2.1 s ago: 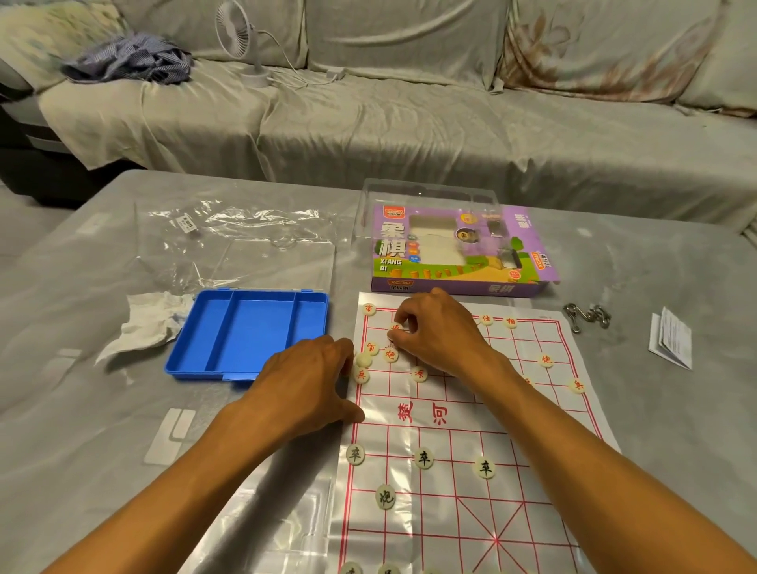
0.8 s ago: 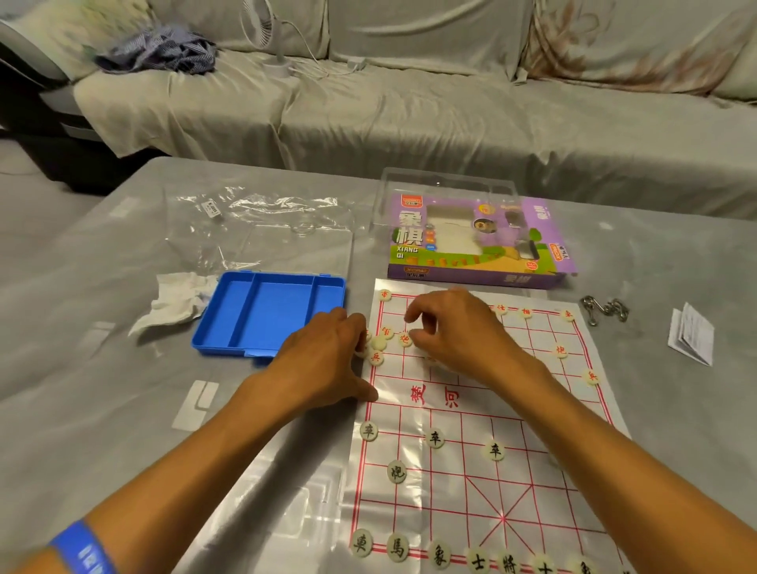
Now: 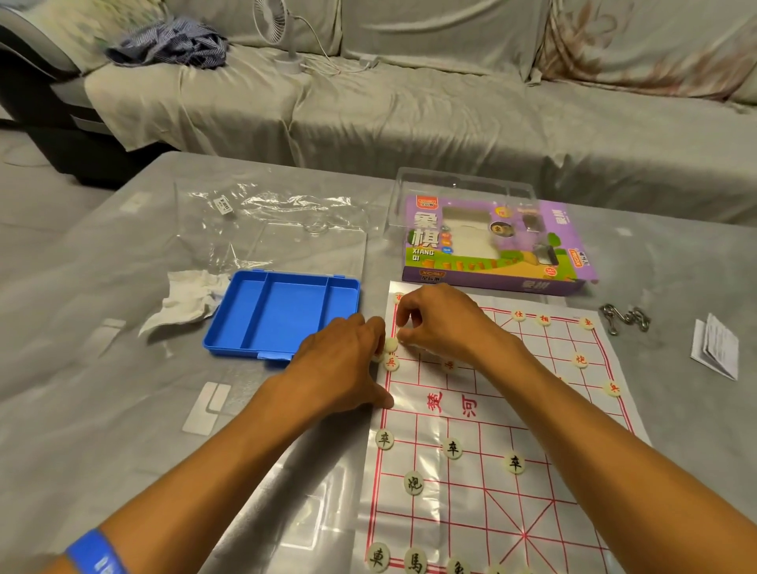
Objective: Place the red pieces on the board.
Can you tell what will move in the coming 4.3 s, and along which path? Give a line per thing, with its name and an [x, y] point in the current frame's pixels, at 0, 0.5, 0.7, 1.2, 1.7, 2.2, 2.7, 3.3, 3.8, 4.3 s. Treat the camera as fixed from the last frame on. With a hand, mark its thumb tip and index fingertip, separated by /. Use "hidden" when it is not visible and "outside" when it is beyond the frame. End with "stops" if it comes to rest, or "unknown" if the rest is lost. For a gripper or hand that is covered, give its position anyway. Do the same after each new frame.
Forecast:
red horse chess piece: [402, 335] [418, 316] [425, 308] [425, 310] [423, 302] stops
red general chess piece: [390, 344] [390, 344] [390, 344] [390, 344] [390, 344] [390, 344] [390, 344] [390, 344] [390, 344] [389, 327]
left hand: [402, 393]/[384, 339] [404, 393]/[386, 338] [403, 392]/[386, 337] [403, 392]/[388, 340] [402, 394]/[386, 341] [403, 394]/[386, 342] [401, 394]/[388, 327] [401, 393]/[386, 313] stops
right hand: [395, 331]/[394, 320] [404, 318]/[413, 311] [406, 316]/[414, 300] [417, 311]/[424, 298] [448, 283]/[446, 277] [494, 317]/[488, 312] [412, 340]/[410, 316] [411, 339]/[411, 323] [390, 338]/[384, 322] [388, 320]/[388, 316]

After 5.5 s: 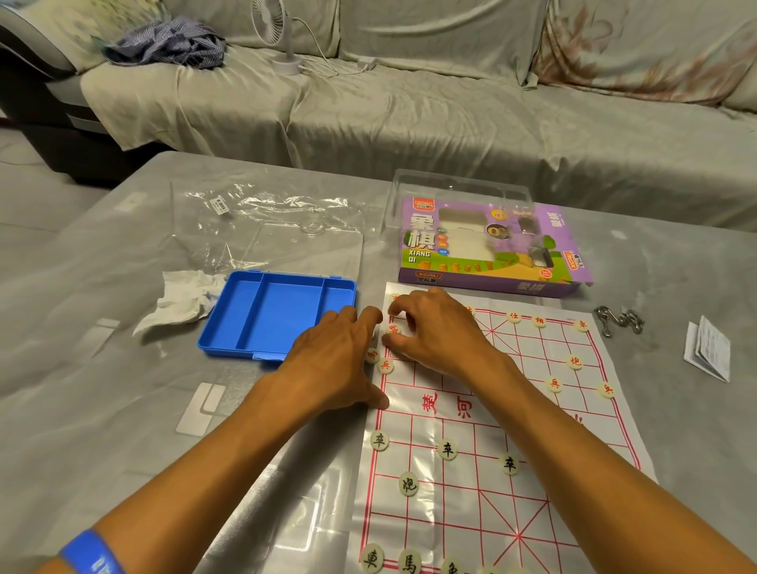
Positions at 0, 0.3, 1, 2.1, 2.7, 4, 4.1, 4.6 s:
red general chess piece: [392, 328] [403, 315] [489, 316] stops
red elephant chess piece: hidden hidden [374, 331] [377, 333] [450, 321] [451, 314] hidden hidden
right hand: [382, 329]/[388, 306] [395, 317]/[401, 300] [490, 318]/[486, 300] [366, 329]/[366, 314] [439, 321]/[453, 316] [446, 311]/[439, 297] [433, 316]/[428, 300] [405, 331]/[402, 313]

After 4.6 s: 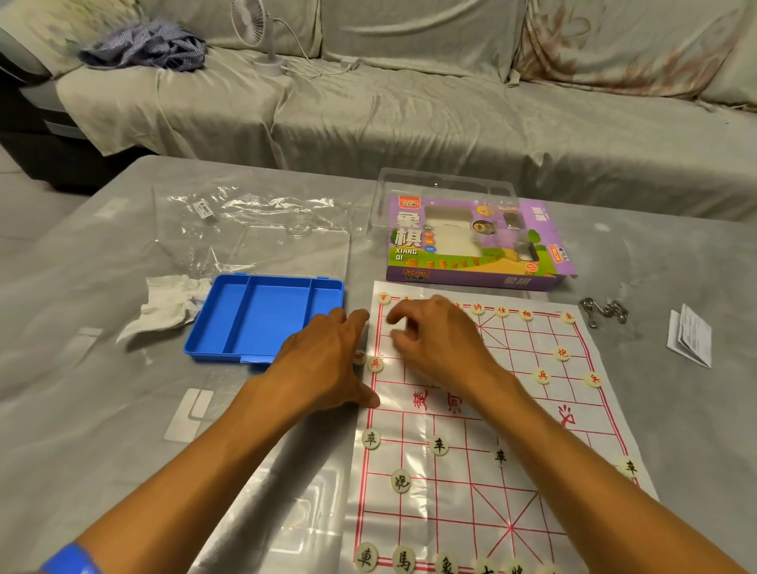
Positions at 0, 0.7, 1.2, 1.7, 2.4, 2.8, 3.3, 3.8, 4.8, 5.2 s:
red soldier chess piece: [375, 365] [375, 365] [376, 363] [424, 341] [395, 356] [379, 357] stops
red horse chess piece: [360, 357] [360, 357] [360, 357] [360, 357] [360, 357] [360, 357] [405, 349] [546, 323] stops
left hand: [386, 393]/[371, 309] [388, 392]/[376, 324] [387, 395]/[374, 320] [389, 397]/[382, 329] [386, 396]/[377, 329] [384, 396]/[373, 298] [386, 395]/[378, 308] [388, 398]/[386, 331] [391, 391]/[388, 328] [402, 363]/[397, 336]
right hand: [393, 329]/[390, 311] [407, 336]/[405, 320] [369, 359]/[375, 340] [417, 342]/[421, 328] [382, 355]/[388, 336] [356, 355]/[363, 331] [390, 349]/[403, 338] [539, 326]/[549, 317] [535, 316]/[537, 299] [435, 357]/[445, 339]

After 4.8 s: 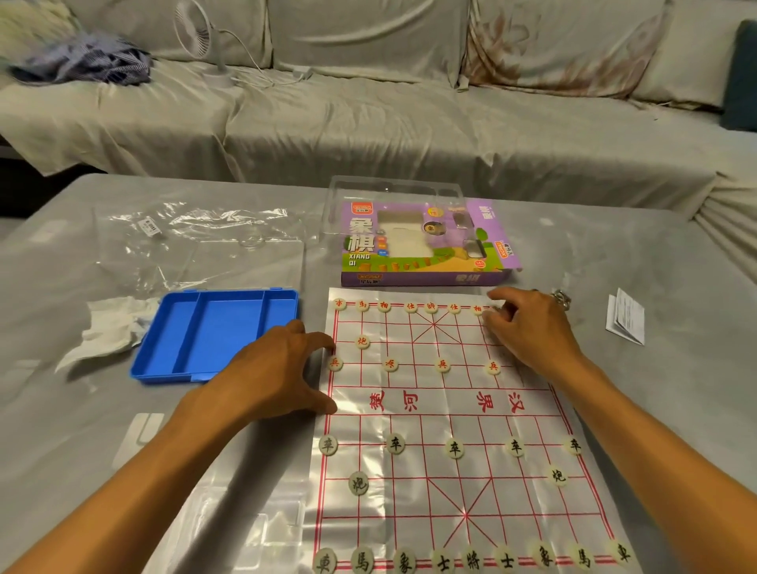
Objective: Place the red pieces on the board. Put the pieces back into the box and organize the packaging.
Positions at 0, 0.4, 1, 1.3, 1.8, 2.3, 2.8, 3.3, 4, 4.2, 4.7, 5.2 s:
blue plastic case with clear lid: [218, 335] [218, 335] [218, 335] [218, 335] [218, 335] [217, 338] [230, 343] [230, 344] [233, 349] [232, 332] [263, 343] [274, 349]
left hand: [346, 396]/[342, 334] [356, 367]/[351, 341] [354, 362]/[346, 343] [355, 361]/[347, 342] [358, 361]/[349, 331] [246, 378]/[250, 367] [260, 373]/[264, 366] [248, 380]/[259, 365] [252, 375]/[258, 366] [256, 364]/[264, 355] [284, 369]/[294, 353] [204, 365]/[196, 330]
right hand: [483, 311]/[485, 294] [389, 358]/[399, 340] [381, 364]/[384, 347] [381, 364]/[382, 344] [419, 377]/[417, 353] [412, 427]/[407, 401] [421, 422]/[416, 397] [428, 421]/[425, 393] [382, 420]/[379, 395] [344, 365]/[352, 348] [337, 338]/[342, 328] [335, 341]/[339, 327]

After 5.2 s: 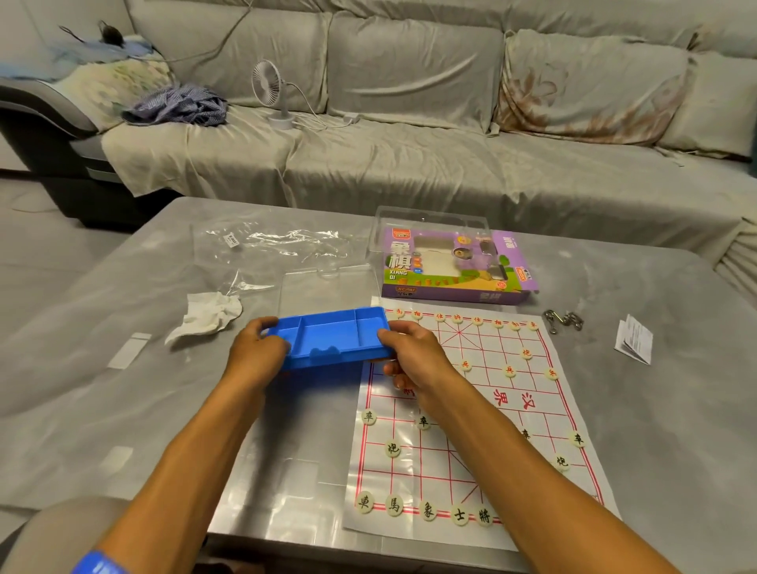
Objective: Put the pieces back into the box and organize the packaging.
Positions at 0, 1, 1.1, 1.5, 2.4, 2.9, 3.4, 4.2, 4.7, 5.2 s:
blue plastic case with clear lid: [330, 337] [314, 345] [319, 347] [321, 344] [321, 346] [316, 345] stops
metal puzzle rings: [563, 320] [558, 317] [551, 317] [558, 320] [419, 309] [358, 343] [359, 356] [353, 362] stops
folded white instruction leaflet: [634, 340] [634, 340] [634, 340] [634, 340] [634, 340] [634, 340] [634, 340] [637, 335] [614, 329] [450, 303]
left hand: [278, 344]/[272, 318] [266, 353]/[256, 322] [277, 343]/[270, 312] [302, 342]/[294, 317] [303, 348]/[301, 326] [302, 345]/[297, 321] [299, 348]/[298, 324] [339, 349]/[330, 329] [345, 346]/[332, 323] [341, 339]/[325, 312]
right hand: [380, 332]/[383, 323] [551, 323]/[561, 308] [543, 324]/[549, 309] [553, 321]/[553, 322] [411, 305]/[409, 293] [358, 335]/[352, 323] [366, 337]/[358, 330] [588, 352]/[604, 337] [583, 347]/[613, 332] [450, 299]/[458, 273]

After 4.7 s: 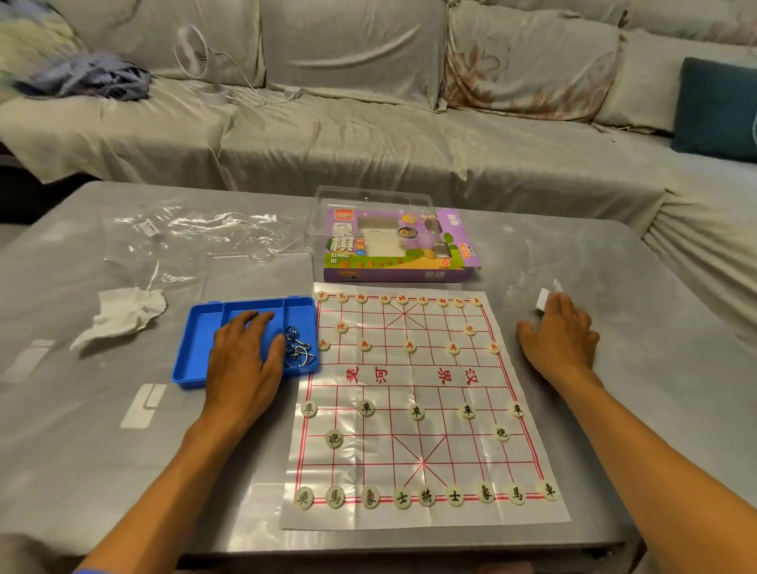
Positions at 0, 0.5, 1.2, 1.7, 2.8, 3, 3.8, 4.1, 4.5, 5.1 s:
blue plastic case with clear lid: [247, 341] [244, 341] [243, 340] [239, 340] [235, 348] [233, 347] [212, 347] [219, 347] stops
folded white instruction leaflet: [549, 299] [385, 285] [255, 328] [239, 340] [218, 351] stops
left hand: [280, 337]/[266, 313] [272, 330]/[256, 302] [241, 356]/[199, 307] [247, 364]/[201, 313] [232, 376]/[206, 338] [231, 374]/[203, 334] [134, 368]/[152, 361] [161, 377]/[185, 356] [190, 388]/[194, 361] [210, 362]/[191, 365]
right hand: [521, 319]/[548, 303] [386, 280]/[393, 252] [274, 309]/[256, 291] [255, 311]/[260, 289] [285, 310]/[290, 285] [288, 306]/[286, 288] [288, 337]/[303, 351] [255, 369]/[254, 350] [216, 388]/[239, 363] [215, 364]/[236, 319]

